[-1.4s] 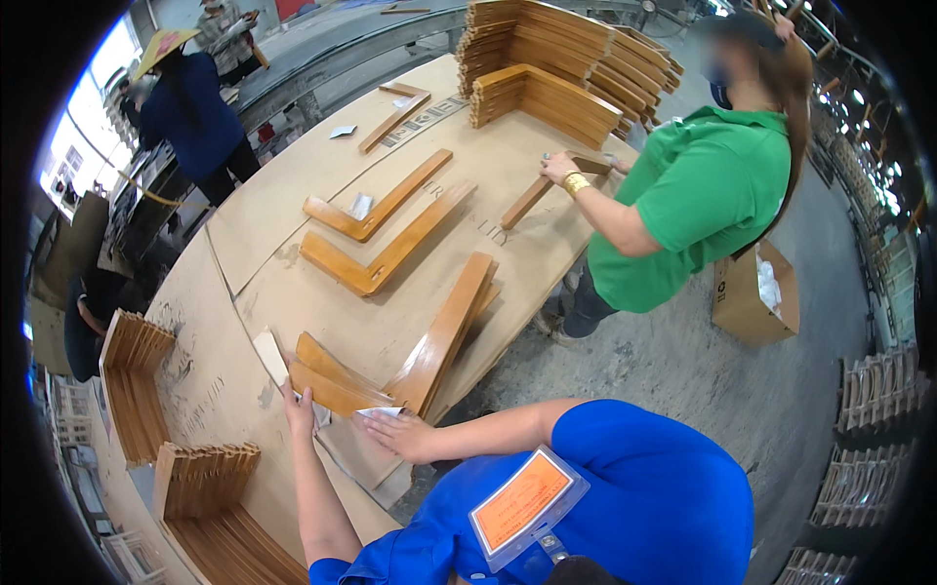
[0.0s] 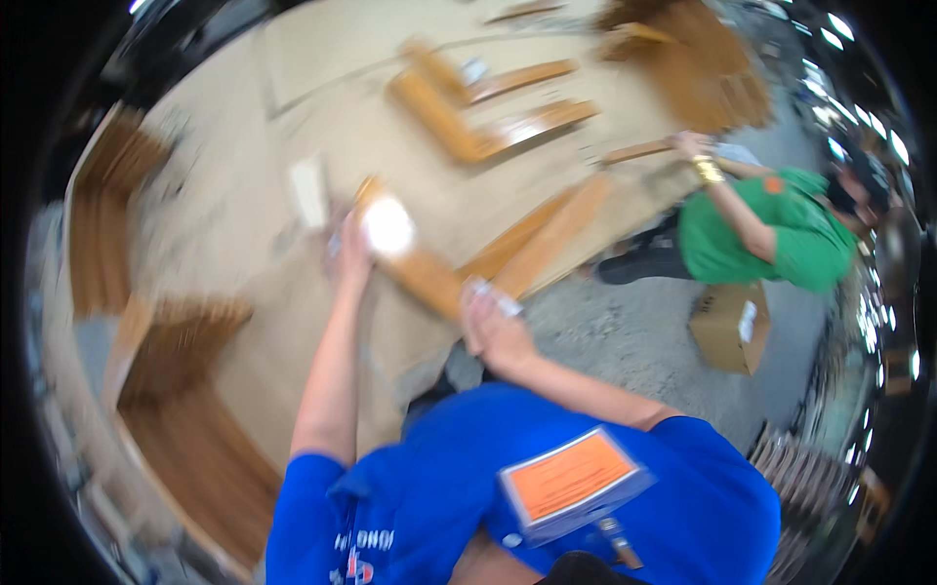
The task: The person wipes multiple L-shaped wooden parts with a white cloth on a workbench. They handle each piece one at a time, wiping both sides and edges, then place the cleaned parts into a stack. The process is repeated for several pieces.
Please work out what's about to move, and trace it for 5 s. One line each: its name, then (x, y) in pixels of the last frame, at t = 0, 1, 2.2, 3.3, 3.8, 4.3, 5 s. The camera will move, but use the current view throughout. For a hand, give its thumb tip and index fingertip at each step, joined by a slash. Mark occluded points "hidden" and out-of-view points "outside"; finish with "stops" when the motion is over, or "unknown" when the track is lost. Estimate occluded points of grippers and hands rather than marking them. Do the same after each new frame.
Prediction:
white folded cloth: (498, 300) (477, 283) (420, 227) (379, 216) (602, 196) (663, 204) (553, 228)
L-shaped varnished wooden part: (505, 285) (516, 272) (507, 277) (491, 273) (503, 252) (530, 216) (428, 267)
left hand: (361, 228)/(350, 210) (361, 225)/(356, 208) (354, 236)/(361, 230) (483, 299)/(458, 304) (518, 272)/(506, 233) (554, 217)/(517, 179) (424, 241)/(410, 255)
right hand: (467, 320)/(457, 286) (448, 311)/(442, 280) (403, 263)/(392, 235) (385, 256)/(363, 235) (594, 209)/(591, 178) (659, 210)/(657, 190) (540, 259)/(526, 238)

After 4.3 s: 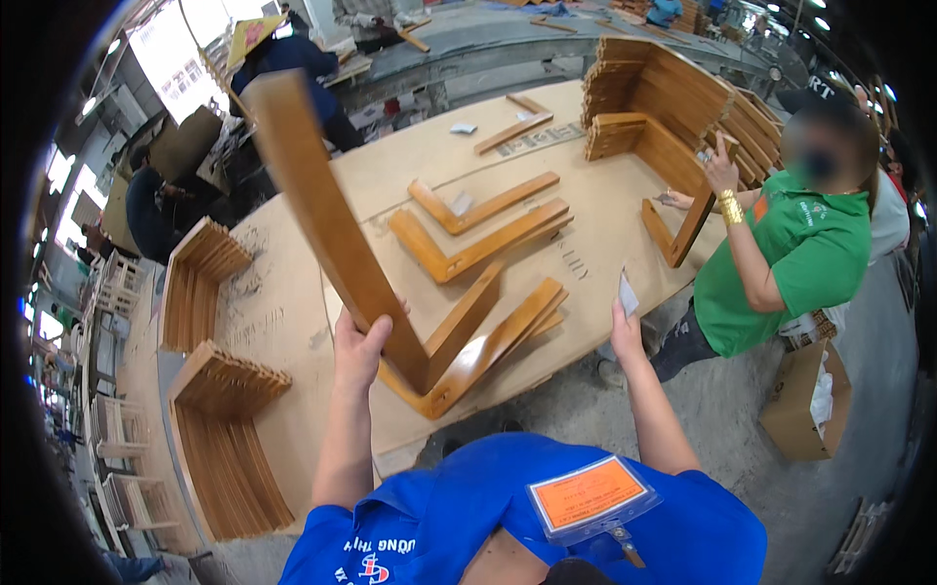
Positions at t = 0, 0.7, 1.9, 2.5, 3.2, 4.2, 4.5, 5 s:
white folded cloth: (627, 294) (521, 338) (488, 351) (558, 298) (479, 386) (559, 313) (552, 300) (477, 371)
L-shaped varnished wooden part: (384, 319) (406, 370) (412, 371) (420, 374) (417, 368) (424, 358) stops
left hand: (385, 317)/(387, 295) (403, 349)/(392, 360) (438, 355)/(430, 357) (441, 355)/(436, 362) (442, 355)/(435, 362) (446, 351)/(439, 355) (464, 348)/(453, 359) (399, 348)/(364, 330)
right hand: (618, 302)/(621, 282) (510, 368)/(493, 348) (491, 384)/(473, 369) (535, 331)/(524, 312) (502, 406)/(477, 397) (534, 348)/(525, 326) (540, 329)/(533, 304) (471, 404)/(451, 379)

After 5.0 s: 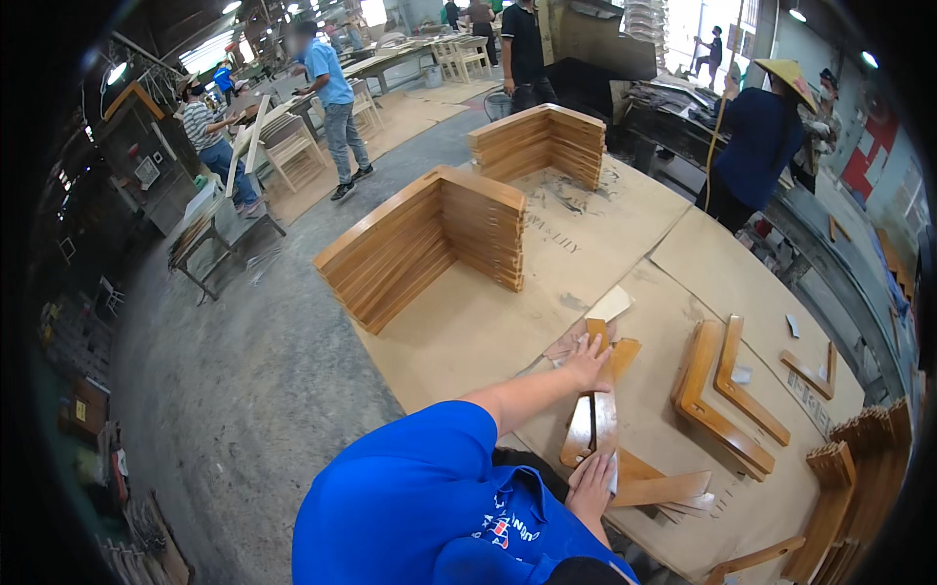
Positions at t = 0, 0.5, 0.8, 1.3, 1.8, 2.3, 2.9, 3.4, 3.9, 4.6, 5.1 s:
white folded cloth: (613, 472) (614, 468) (620, 405) (615, 365) (610, 341) (608, 371) (613, 488) (615, 536) (692, 500) (640, 478) (641, 478)
L-shaped varnished wooden part: (603, 424) (607, 418) (613, 413) (605, 428) (608, 426) (604, 447) (598, 440) (601, 440) (599, 342) (401, 168) (409, 191)
left hand: (607, 392)/(607, 349) (604, 372)/(605, 326) (605, 354)/(604, 328) (599, 332)/(603, 335) (585, 301)/(600, 330) (600, 313)/(594, 309) (596, 385)/(609, 377) (580, 434)/(611, 420) (581, 368)/(598, 335) (386, 176)/(394, 182) (410, 218)/(397, 198)
right hand: (579, 478)/(598, 453) (587, 479)/(604, 457) (594, 415)/(609, 392) (589, 376)/(604, 354) (583, 350)/(596, 328) (583, 377)/(597, 359) (584, 473)/(606, 456) (582, 533)/(607, 518) (661, 508)/(679, 494) (608, 490)/(629, 465) (608, 491)/(631, 471)

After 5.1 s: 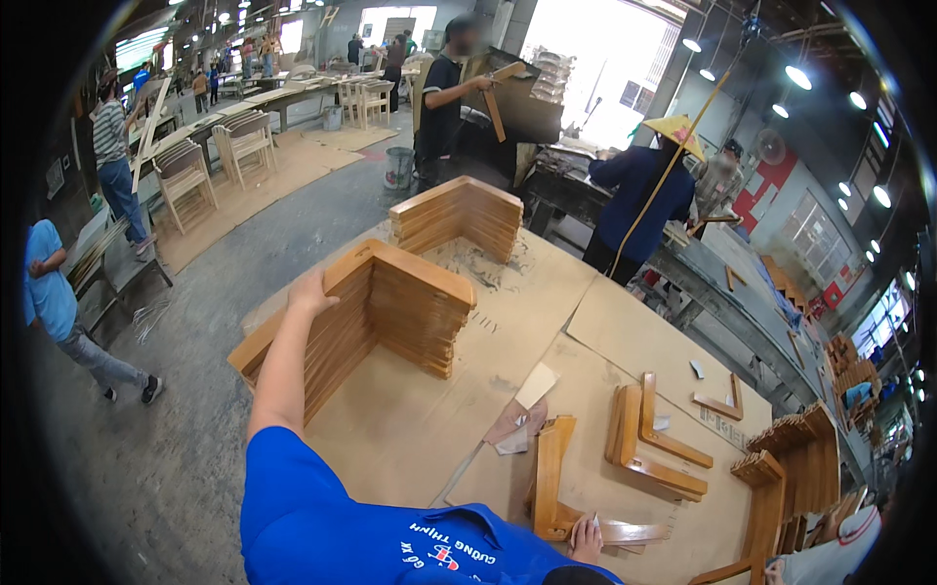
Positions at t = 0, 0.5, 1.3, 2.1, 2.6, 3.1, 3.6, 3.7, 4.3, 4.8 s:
white folded cloth: (594, 526) (588, 499) (561, 482) (595, 517) (543, 533) (572, 535) (555, 526) (588, 529) (635, 540) (656, 544)
L-shaped varnished wooden part: (577, 528) (577, 528) (577, 528) (564, 529) (551, 527) (551, 526) (546, 517) stops
left hand: (337, 304)/(320, 278) (341, 283)/(324, 254) (551, 457)/(564, 466) (568, 490)/(566, 503) (508, 524)/(549, 497) (519, 502)/(508, 497) (527, 485)/(494, 479) (534, 490)/(501, 480) (535, 491)/(511, 475) (536, 490)/(517, 475)
right hand: (566, 544)/(583, 523) (573, 515)/(584, 494) (600, 498)/(587, 467) (570, 529)/(580, 502) (525, 559)/(524, 534) (550, 551)/(554, 528) (536, 543)/(540, 519) (569, 543)/(572, 520) (606, 540)/(617, 523) (626, 539)/(648, 526)

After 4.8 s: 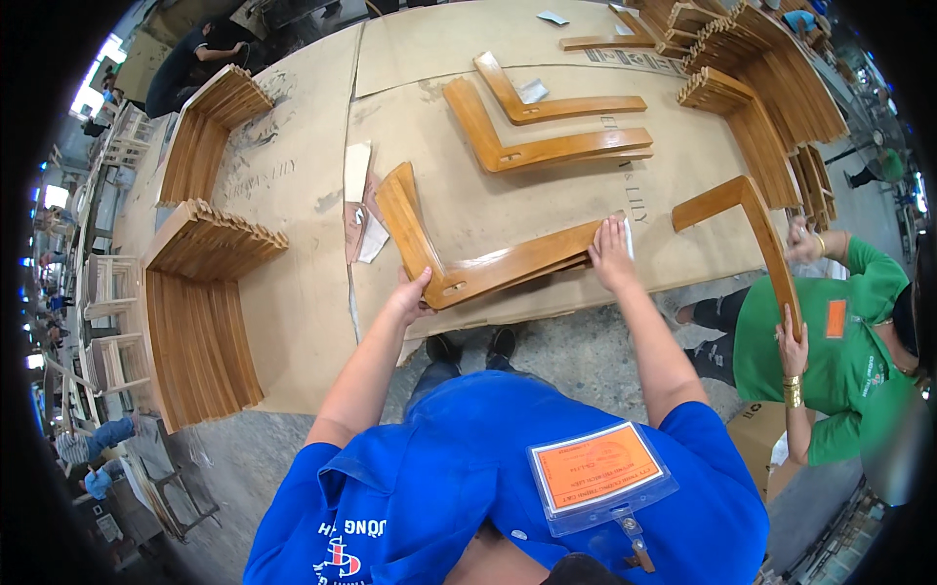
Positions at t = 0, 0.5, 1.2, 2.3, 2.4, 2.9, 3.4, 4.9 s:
white folded cloth: (627, 237) (589, 235) (620, 227) (611, 213) (491, 249) (462, 271) (456, 279) (451, 247)
L-shaped varnished wooden part: (490, 272) (482, 272) (491, 275) (489, 282) (487, 280) (484, 274) (472, 277) (493, 279)
left hand: (429, 267)/(411, 264) (441, 257)/(419, 255) (446, 255)/(422, 254) (455, 282)/(423, 262) (461, 297)/(423, 272) (453, 318)/(429, 276) (386, 253)/(385, 240) (413, 168)/(423, 183)
right hand: (584, 248)/(600, 220) (563, 250)/(571, 220) (591, 261)/(589, 229) (585, 236)/(587, 223) (488, 285)/(487, 279) (443, 306)/(429, 275) (429, 302)/(425, 268) (424, 267)/(429, 236)

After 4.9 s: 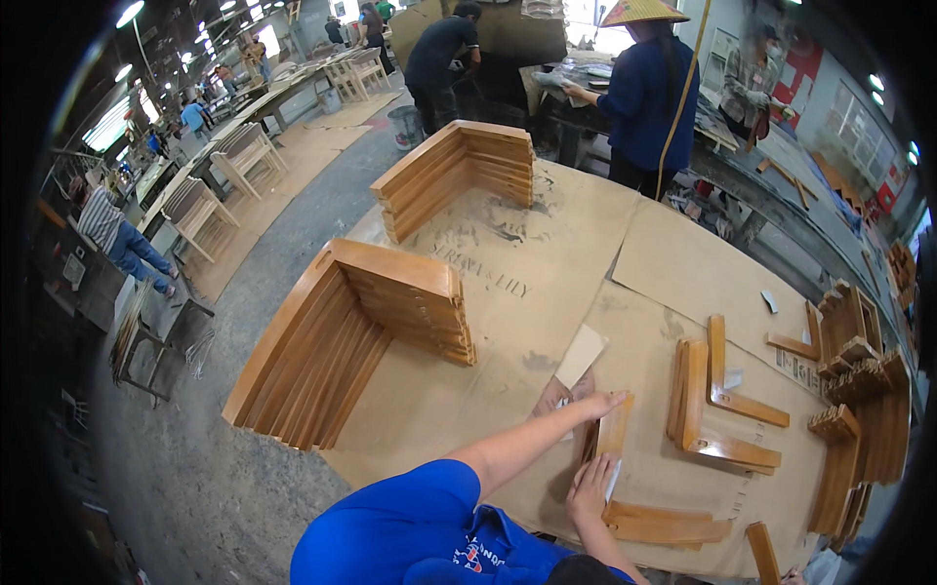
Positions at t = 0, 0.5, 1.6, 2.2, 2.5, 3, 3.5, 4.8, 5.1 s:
white folded cloth: (611, 478) (584, 513) (663, 575) (683, 561) (689, 532) (691, 528) (686, 522) (654, 532) (618, 526)
L-shaped varnished wooden part: (630, 528) (623, 526) (692, 519) (598, 473) (593, 476) (591, 483) hidden (596, 471) (594, 470)
left hand: (627, 394)/(616, 402) (636, 414)/(625, 393) (709, 522)/(727, 486) (605, 459)/(609, 458) (599, 469)/(589, 454) (583, 497)/(607, 459) unknown
right hand: (579, 479)/(599, 456) (553, 528)/(563, 503) (660, 584)/(653, 575) (669, 570)/(684, 549) (662, 540)/(678, 520) (657, 534)/(673, 513) (655, 526)/(678, 506) (618, 547)/(629, 523) (591, 545)/(598, 523)

